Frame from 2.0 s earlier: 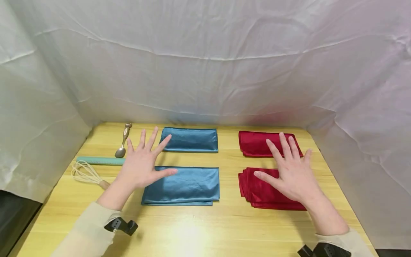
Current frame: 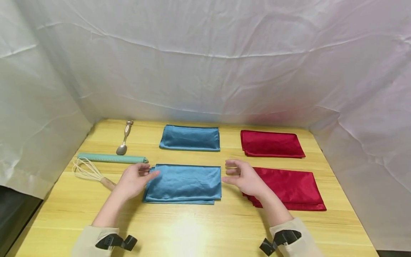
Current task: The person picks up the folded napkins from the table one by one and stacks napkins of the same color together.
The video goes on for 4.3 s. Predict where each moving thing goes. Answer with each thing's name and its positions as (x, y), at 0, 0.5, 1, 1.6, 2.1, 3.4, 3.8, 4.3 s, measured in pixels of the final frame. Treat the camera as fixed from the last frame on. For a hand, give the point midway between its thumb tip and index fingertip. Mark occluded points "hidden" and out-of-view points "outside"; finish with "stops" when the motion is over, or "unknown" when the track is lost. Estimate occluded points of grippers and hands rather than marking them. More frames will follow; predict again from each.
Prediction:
folded blue satin napkin: (184, 184) (186, 186) (186, 186) (187, 190) (188, 187) (192, 182) (195, 171) (198, 159)
left hand: (156, 168) (157, 172) (160, 174) (162, 175) (161, 175) (162, 170) (164, 159) (166, 149)
right hand: (225, 170) (219, 173) (220, 180) (220, 185) (220, 178) (226, 178) (231, 166) (232, 154)

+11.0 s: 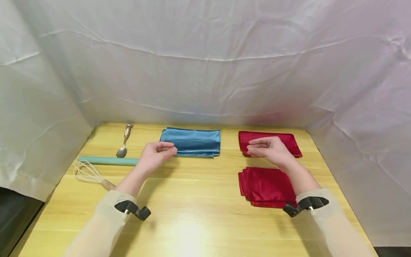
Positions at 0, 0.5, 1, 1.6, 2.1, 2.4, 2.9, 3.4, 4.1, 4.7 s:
left hand: (176, 147) (193, 158) (204, 164) (221, 169) (235, 174) (242, 174) (247, 175) (254, 178) (254, 174) (257, 181)
right hand: (250, 147) (270, 155) (290, 163) (309, 168) (315, 171) (312, 177) (308, 179) (308, 185) stops

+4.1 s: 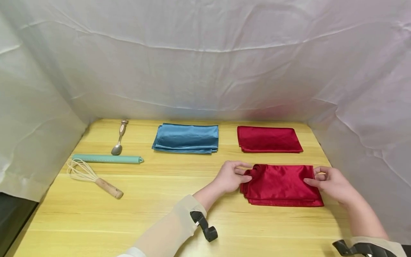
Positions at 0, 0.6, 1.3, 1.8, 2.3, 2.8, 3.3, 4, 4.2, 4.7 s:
folded red satin napkin: (281, 185) (282, 186) (281, 187) (281, 186) (279, 179) (278, 169) (277, 164) (277, 156) (275, 153) (272, 145)
left hand: (253, 172) (256, 179) (254, 177) (249, 174) (245, 168) (245, 159) (247, 154) (247, 149) (247, 146) (245, 136)
right hand: (309, 179) (309, 180) (311, 180) (313, 180) (314, 175) (313, 165) (310, 159) (311, 152) (309, 148) (303, 140)

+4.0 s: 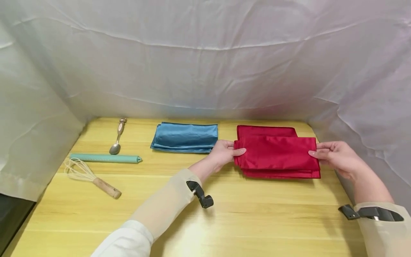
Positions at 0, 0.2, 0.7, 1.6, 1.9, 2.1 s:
folded red satin napkin: (277, 156) (275, 153) (272, 145) (269, 140) stops
left hand: (247, 149) (247, 145) (245, 136) (242, 133) (240, 131) (239, 131)
right hand: (312, 152) (310, 148) (304, 140) (297, 135) stops

